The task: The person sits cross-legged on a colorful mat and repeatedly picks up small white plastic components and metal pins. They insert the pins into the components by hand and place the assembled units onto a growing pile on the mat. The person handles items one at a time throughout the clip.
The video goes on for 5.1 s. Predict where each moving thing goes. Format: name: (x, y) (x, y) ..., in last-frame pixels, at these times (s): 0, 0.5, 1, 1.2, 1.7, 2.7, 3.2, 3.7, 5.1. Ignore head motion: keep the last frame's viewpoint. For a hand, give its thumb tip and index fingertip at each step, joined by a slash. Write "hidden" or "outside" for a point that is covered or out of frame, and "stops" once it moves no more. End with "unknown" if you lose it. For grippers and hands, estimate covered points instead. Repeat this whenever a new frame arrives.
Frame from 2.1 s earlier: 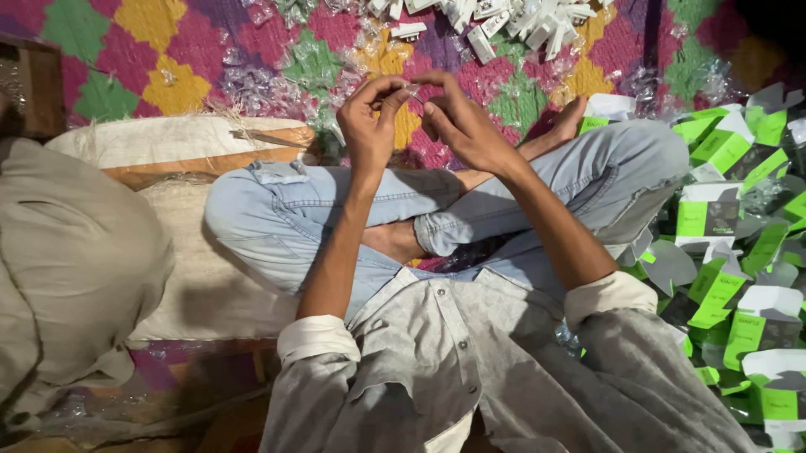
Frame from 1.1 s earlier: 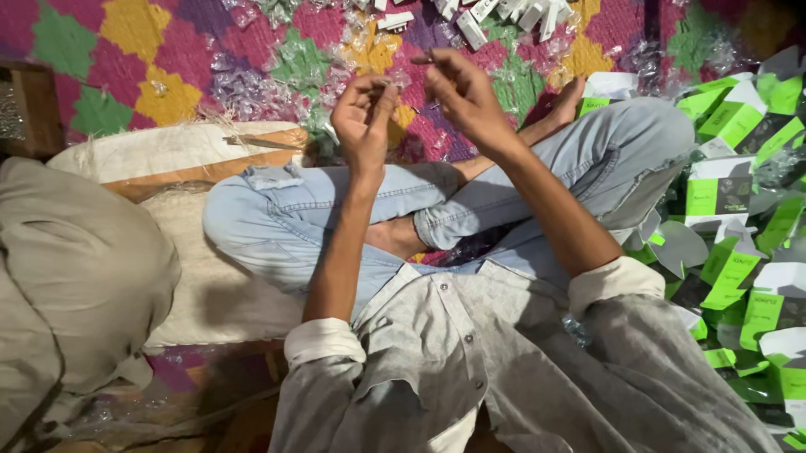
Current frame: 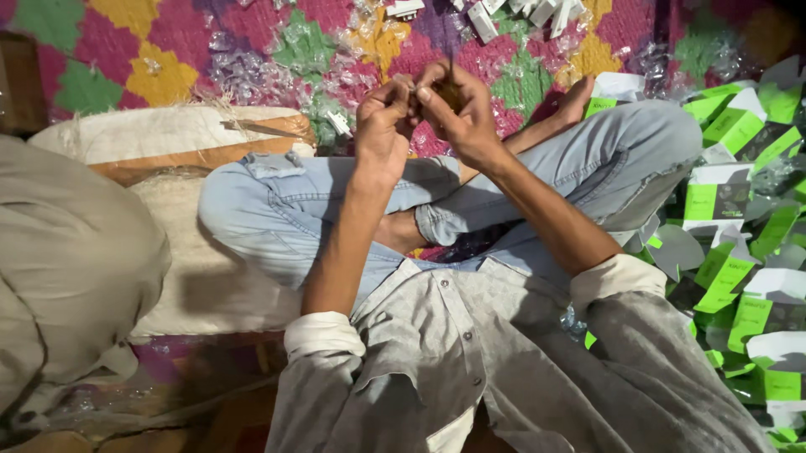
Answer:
small yellow-handled screwdriver: (451, 88) (440, 116) (457, 82) (455, 85) (453, 82) (449, 77) (450, 79) hidden (457, 60)
small clear plastic component: (412, 91) (404, 98) (412, 83) (413, 79) (397, 68) (411, 85) (417, 90) (421, 92) hidden
left hand: (404, 87)/(409, 87) (394, 85)/(401, 89) (410, 87)/(408, 78) (413, 88)/(409, 81) (386, 72)/(391, 66) (404, 80)/(405, 80) (413, 85)/(412, 87) (407, 91)/(413, 89) unknown
right hand: (422, 92)/(421, 92) (412, 115)/(417, 108) (420, 87)/(429, 74) (421, 87)/(430, 79) (437, 86)/(445, 81) (421, 90)/(424, 77) (425, 88)/(426, 87) (438, 82)/(433, 84) (453, 62)/(446, 55)

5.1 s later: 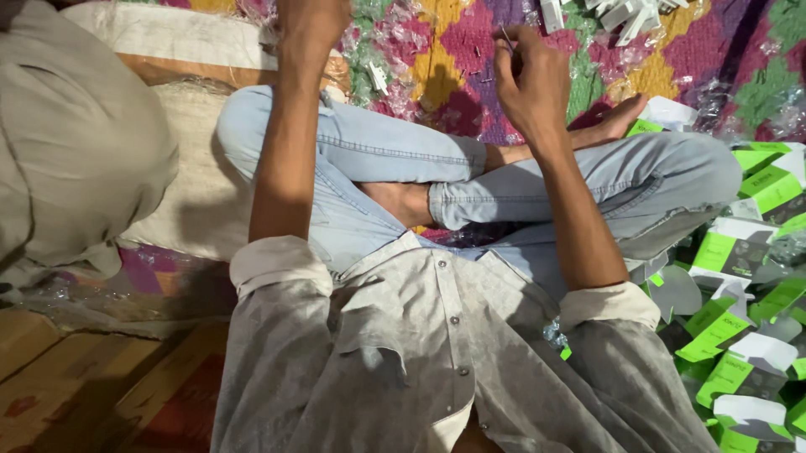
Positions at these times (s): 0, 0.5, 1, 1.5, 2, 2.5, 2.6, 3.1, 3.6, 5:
small yellow-handled screwdriver: (510, 47) (507, 55) (512, 50) (515, 46) hidden hidden hidden (487, 55) (473, 49) (498, 52)
small clear plastic component: hidden hidden hidden outside (452, 50) (459, 52) (461, 57) (469, 49) (450, 41) (459, 41)
right hand: (505, 48)/(500, 39) (494, 53)/(496, 60) (501, 53)/(509, 66) (482, 45)/(481, 36) (456, 64)/(467, 46) (465, 67)/(473, 54) (464, 71)/(472, 56) (472, 57)/(480, 48) (480, 41)/(470, 33) (471, 47)/(467, 31)

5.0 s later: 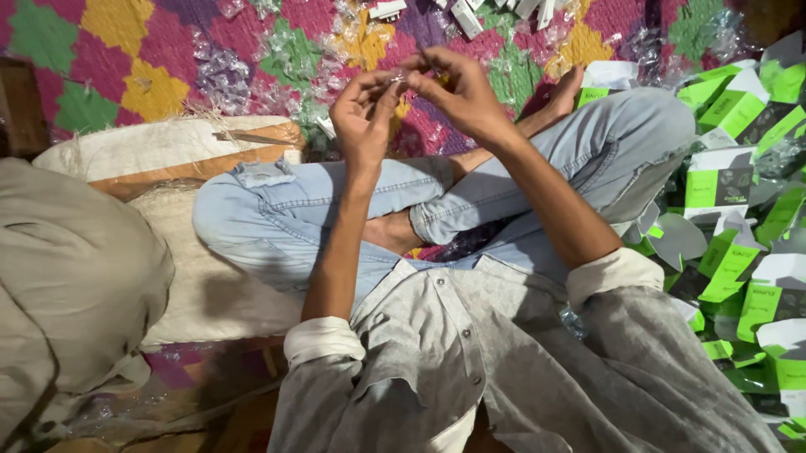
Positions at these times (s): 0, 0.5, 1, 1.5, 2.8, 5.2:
small yellow-handled screwdriver: (438, 76) (443, 85) (438, 85) (432, 83) (440, 77) (439, 56)
small clear plastic component: (401, 77) (411, 99) (397, 95) (393, 91) (407, 88) hidden
left hand: (394, 86)/(389, 77) (404, 93)/(403, 88) (382, 87)/(386, 84) (384, 86)/(382, 80) (401, 89)/(405, 85) unknown
right hand: (412, 80)/(405, 67) (409, 89)/(417, 91) (406, 88)/(408, 92) (396, 93)/(402, 85) (410, 81)/(408, 81) (426, 60)/(433, 60)

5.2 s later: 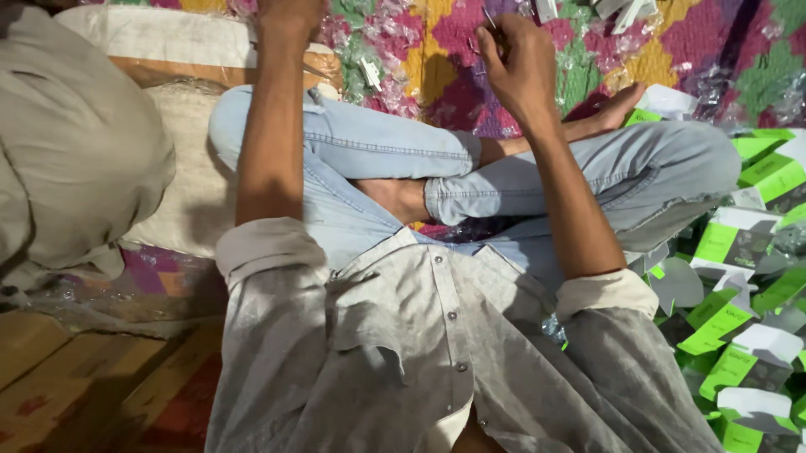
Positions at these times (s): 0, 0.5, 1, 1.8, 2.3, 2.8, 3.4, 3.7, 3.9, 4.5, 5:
small yellow-handled screwdriver: (496, 31) (498, 32) (498, 44) (502, 30) (502, 33) (463, 40) (465, 43) (477, 42) (485, 41) (508, 39) (489, 42)
small clear plastic component: hidden hidden outside (464, 32) (468, 32) (446, 15) (452, 25) (451, 26) (475, 76) (466, 42) (452, 51)
right hand: (482, 30)/(488, 33) (482, 31)/(490, 36) (470, 41)/(469, 34) (477, 36)/(477, 41) (476, 31)/(475, 33) (466, 44)/(472, 9) (469, 47)/(472, 39) (468, 44)/(474, 42) outside (476, 35)/(491, 46) (461, 41)/(462, 53)

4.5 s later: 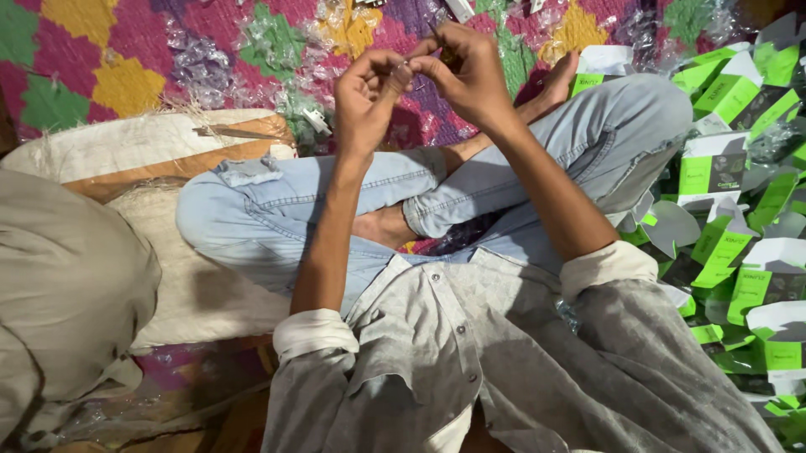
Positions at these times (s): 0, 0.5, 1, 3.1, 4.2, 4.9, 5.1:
small yellow-handled screwdriver: (445, 50) (427, 59) (417, 70) (433, 35) (421, 53) stops
small clear plastic component: (405, 65) (395, 77) (381, 69) hidden hidden hidden hidden
left hand: (409, 73)/(405, 65) (386, 66)/(389, 65) (375, 63)/(374, 56) unknown
right hand: (413, 56)/(431, 62) (400, 66)/(406, 77) (390, 76)/(403, 82) (421, 46)/(426, 33) (411, 64)/(420, 67) stops

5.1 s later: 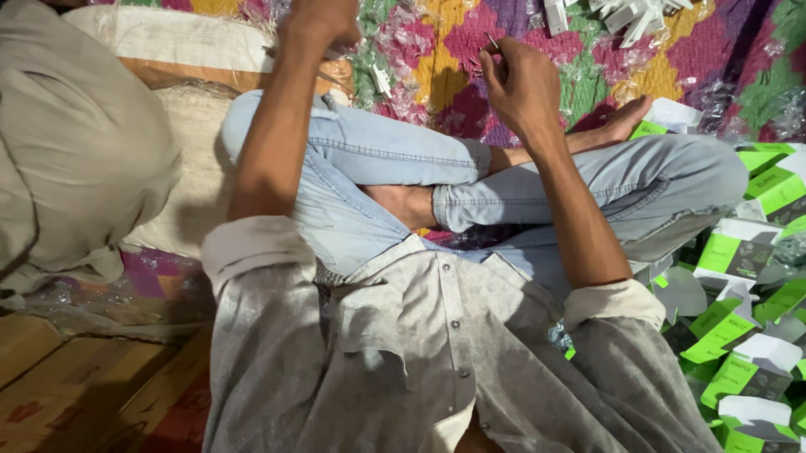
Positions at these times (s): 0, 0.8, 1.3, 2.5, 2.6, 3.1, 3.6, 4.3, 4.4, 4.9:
small yellow-handled screwdriver: (497, 48) (493, 49) (490, 58) (463, 64) (467, 65) (465, 67) (477, 62) (494, 55) (482, 62) (467, 64)
small clear plastic component: hidden (436, 35) (453, 56) (453, 35) (455, 37) (456, 50) (450, 39) (451, 49) stops
left hand: (362, 9)/(351, 15) (435, 36)/outside (453, 46)/(450, 26) (444, 38)/(443, 25) (448, 40)/(446, 26) (447, 48)/(451, 39) (448, 50)/(445, 38) (445, 47)/(446, 48) (444, 46)/(443, 44) (450, 46)/(446, 39)
right hand: (486, 57)/(492, 64) (471, 52)/(467, 48) (462, 66)/(464, 69) (469, 59)/(468, 42) (469, 59)/(471, 35) (471, 61)/(476, 58) (486, 44)/(482, 31) (474, 53)/(466, 60) (484, 45)/(470, 43) (471, 64)/(468, 41)

